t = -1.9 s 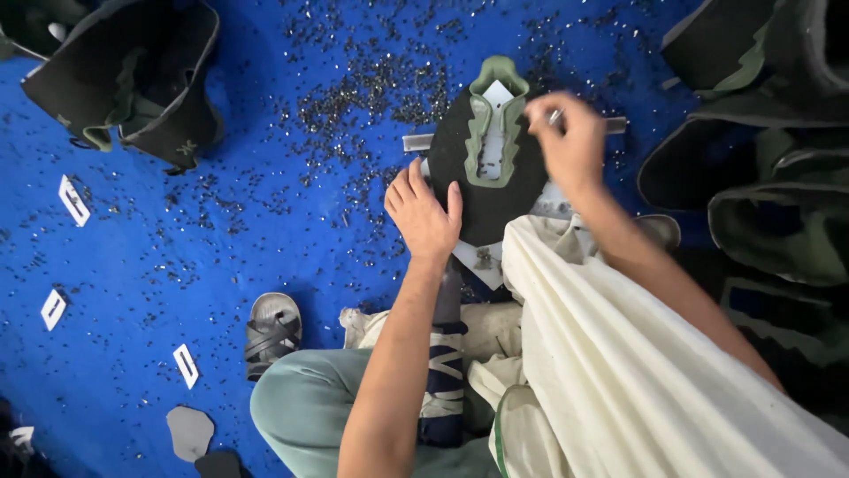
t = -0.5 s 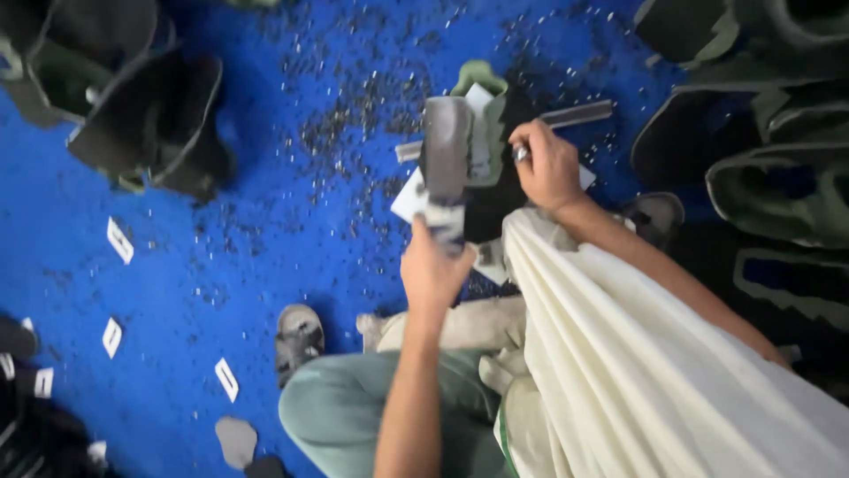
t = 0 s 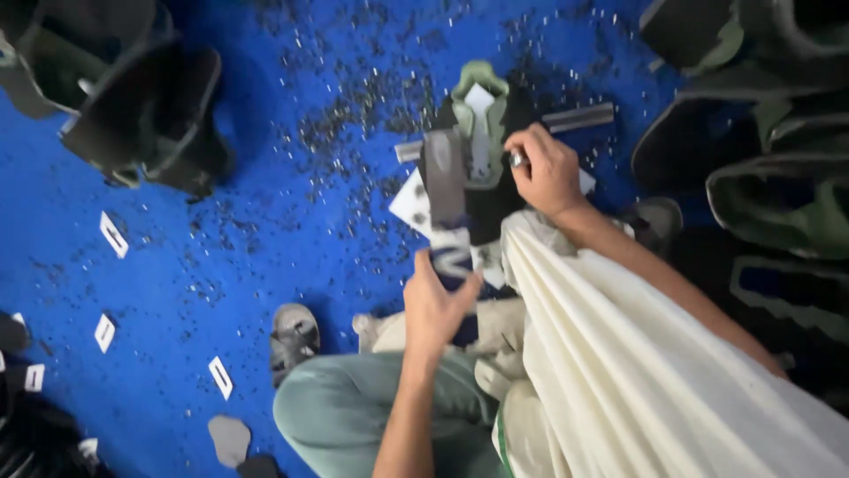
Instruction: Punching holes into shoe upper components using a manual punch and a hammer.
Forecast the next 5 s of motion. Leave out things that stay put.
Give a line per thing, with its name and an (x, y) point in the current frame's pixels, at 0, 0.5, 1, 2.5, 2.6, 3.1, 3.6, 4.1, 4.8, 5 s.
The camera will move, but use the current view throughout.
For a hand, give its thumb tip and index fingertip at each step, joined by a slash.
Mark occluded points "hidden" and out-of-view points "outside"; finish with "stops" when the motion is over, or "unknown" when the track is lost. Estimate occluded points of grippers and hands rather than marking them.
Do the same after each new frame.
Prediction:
metal hole punch: (516, 159) (518, 163) (514, 149) (470, 91) (463, 82) (555, 87) (498, 142) (485, 169) (490, 133) (492, 132)
flat metal striking bar with taped handle: (450, 226) (460, 220) (452, 181) (465, 303) (464, 302) (455, 309) (459, 300) (382, 412) (373, 407) (460, 222)
left hand: (479, 276)/(437, 257) (487, 249)/(437, 219) (482, 223)/(437, 204) (487, 349)/(452, 323) (486, 347)/(453, 321) (468, 343)/(470, 317) (479, 331)/(471, 317) (464, 337)/(426, 324) (447, 327)/(411, 317) (476, 281)/(449, 265)
right hand: (518, 159)/(512, 150) (516, 158)/(510, 148) (517, 147)/(510, 139) (459, 101)/(459, 106) (457, 90)/(453, 95) (543, 78)/(535, 78) (487, 153)/(486, 153) (480, 173)/(465, 164) (482, 146)/(479, 146) (488, 141)/(478, 134)

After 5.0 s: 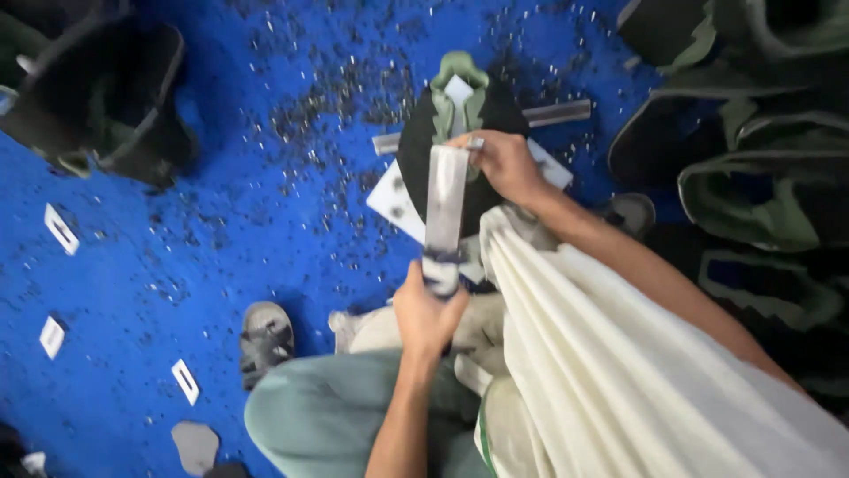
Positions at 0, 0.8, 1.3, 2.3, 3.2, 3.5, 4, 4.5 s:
metal hole punch: (475, 145) (481, 105) (477, 98) (440, 151) (444, 130) (445, 122) (448, 107) (457, 78)
flat metal striking bar with taped handle: (444, 232) (357, 249) (421, 220) (253, 370) (424, 227) (333, 432) (309, 416) (379, 247)
left hand: (460, 290)/(433, 274) (441, 302)/(406, 294) (452, 271)/(425, 262) (425, 345)/(380, 342) (441, 286)/(414, 275) (423, 326)/(369, 322) (432, 322)/(395, 317) (434, 293)/(398, 286)
right hand: (472, 153)/(461, 147) (473, 100)/(466, 108) (475, 94)/(468, 105) (434, 157)/(430, 160) (435, 159)/(423, 153) (435, 119)/(430, 126) (439, 100)/(433, 107) (451, 74)/(442, 88)

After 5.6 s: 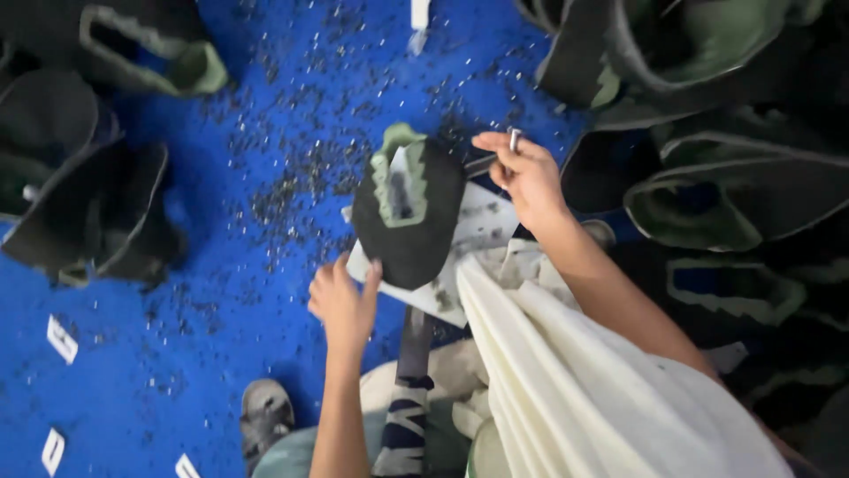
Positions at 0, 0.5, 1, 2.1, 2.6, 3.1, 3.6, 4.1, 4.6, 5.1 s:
metal hole punch: (512, 146) (559, 151) hidden hidden hidden (519, 218) (435, 210) (431, 215) (441, 177) (439, 167)
flat metal striking bar with taped handle: (410, 392) (410, 392) (410, 392) (410, 392) (410, 392) (410, 392) (408, 389) (331, 364) (362, 295) (356, 281)
black shoe upper with green trim: (696, 46) (582, 92) (415, 256) (395, 229) (423, 217) (414, 214) stops
left hand: (380, 272)/(349, 257) (325, 169)/(293, 112) (373, 267)/(370, 256) (372, 266)/(341, 248) (387, 252)/(364, 224) (389, 347)/(347, 320) (432, 419)/(395, 385) (430, 414)/(373, 368) (429, 352)/(393, 342) (429, 336)/(391, 328)
right hand: (505, 145)/(489, 142) (549, 169)/(545, 161) (435, 246)/(434, 201) (503, 220)/(490, 206) (513, 194)/(500, 166) (500, 222)/(497, 226) (431, 212)/(427, 212) (430, 222)/(415, 219) (434, 181)/(429, 191) (434, 181)/(427, 180)

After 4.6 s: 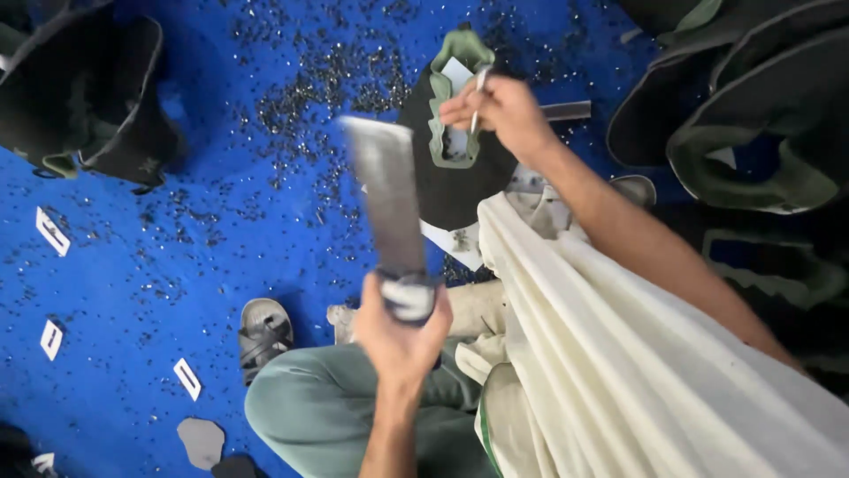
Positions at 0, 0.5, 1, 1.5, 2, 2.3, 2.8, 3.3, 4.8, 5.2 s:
metal hole punch: (478, 100) (478, 87) (481, 73) (485, 48) (521, 15) (441, 113) (438, 93) (434, 95) (679, 8) hidden
flat metal striking bar with taped handle: (395, 226) (390, 207) (385, 215) (390, 197) (388, 237) (318, 463) (307, 413) (364, 381) (426, 339) (426, 339)
black shoe upper with green trim: (455, 133) (455, 133) (455, 133) (455, 133) (455, 133) (455, 133) (455, 133) (455, 133) (447, 148) hidden
black shoe upper with green trim: (670, 13) (670, 13) (670, 13) (670, 13) (670, 13) (670, 13) (670, 13) (670, 13) (670, 13) (687, 9)
left hand: (443, 296)/(404, 281) (446, 279)/(405, 265) (442, 278)/(408, 269) (446, 273)/(409, 265) (434, 287)/(404, 283) (426, 383)/(377, 380) (413, 298)/(382, 292) (424, 267)/(380, 267) (410, 161)/(376, 142) (424, 62)/outside
right hand: (469, 104)/(461, 114) (469, 103)/(461, 101) (471, 70)/(466, 77) (474, 45)/(468, 55) (494, 27)/(486, 37) (429, 117)/(426, 123) (429, 99)/(424, 107) (427, 102)/(420, 102) outside (588, 130)/(579, 113)

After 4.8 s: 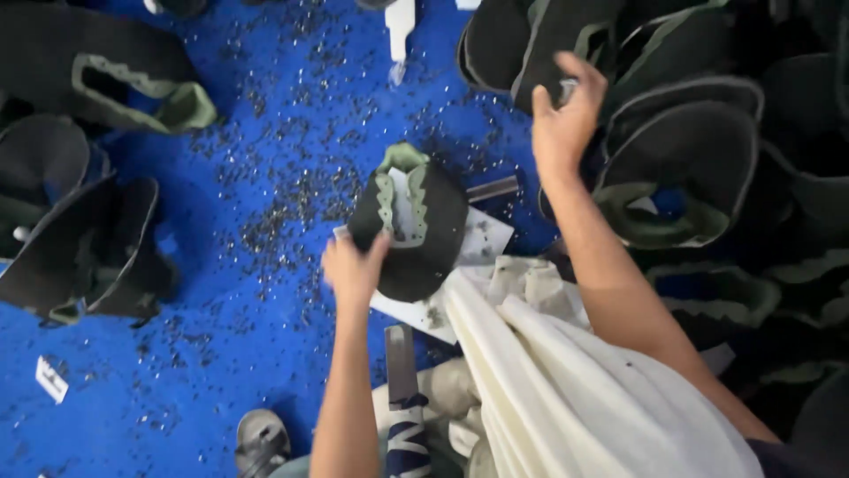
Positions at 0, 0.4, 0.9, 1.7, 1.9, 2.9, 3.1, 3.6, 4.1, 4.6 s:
metal hole punch: (566, 90) hidden hidden hidden (480, 181) (415, 228) (419, 249) (420, 209) (417, 206) (415, 203)
flat metal striking bar with taped handle: (403, 405) (403, 405) (403, 405) (403, 405) (403, 405) (344, 368) outside (346, 355) (410, 289) (346, 467)
black shoe upper with green trim: (564, 46) (524, 110) (386, 244) (409, 226) (408, 227) (381, 236) stops
left hand: (378, 239)/(347, 228) (351, 167)/(247, 109) (356, 249)/(347, 242) (445, 333)/(431, 287) (442, 342)/(427, 302) (417, 434)/(337, 385) (394, 405)/(384, 382) (410, 384)/(379, 391) (434, 345)/(404, 333) (399, 369)/(366, 373)
right hand: (531, 85)/(539, 74) (504, 192)/(496, 180) (432, 263)/(423, 229) (470, 256)/(440, 241) (458, 202)/(449, 195) (416, 230)/(402, 232) (417, 253)/(403, 248) (414, 211)/(413, 215) (423, 227)/(407, 227) (411, 211)/(401, 209)

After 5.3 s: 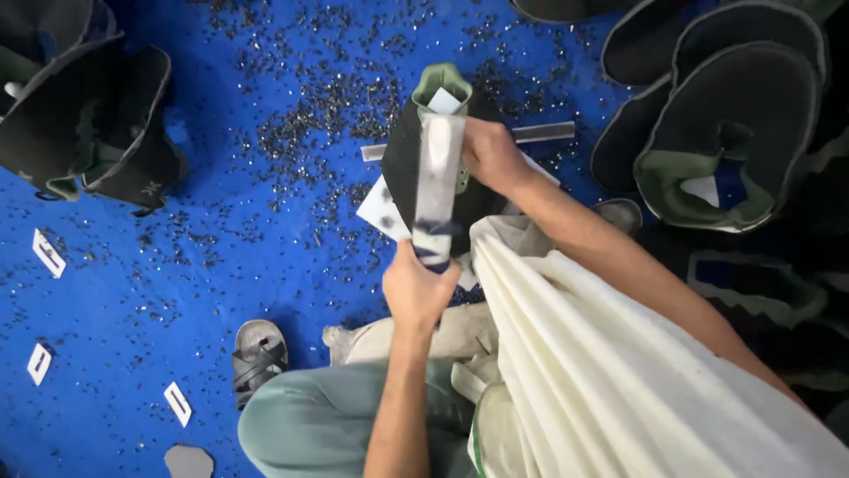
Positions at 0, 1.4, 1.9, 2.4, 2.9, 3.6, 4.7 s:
metal hole punch: hidden (428, 181) (429, 155) (435, 135) (439, 106) (426, 119) outside
flat metal striking bar with taped handle: (435, 199) (388, 315) (369, 371) (358, 391) (337, 430) (385, 252) (444, 336)
black shoe upper with green trim: (564, 9) (564, 9) (564, 9) (564, 9) (564, 9) (564, 9) outside
left hand: (450, 271)/(416, 249) (421, 318)/(392, 302) (424, 295)/(395, 285) (414, 281)/(390, 284) (407, 308)/(367, 303) (422, 254)/(393, 242) (382, 29)/outside
right hand: (451, 134)/(437, 125) (423, 183)/(414, 177) (426, 160)/(418, 157) (433, 139)/(422, 138) (431, 106)/(427, 112) (424, 118)/(418, 109) outside

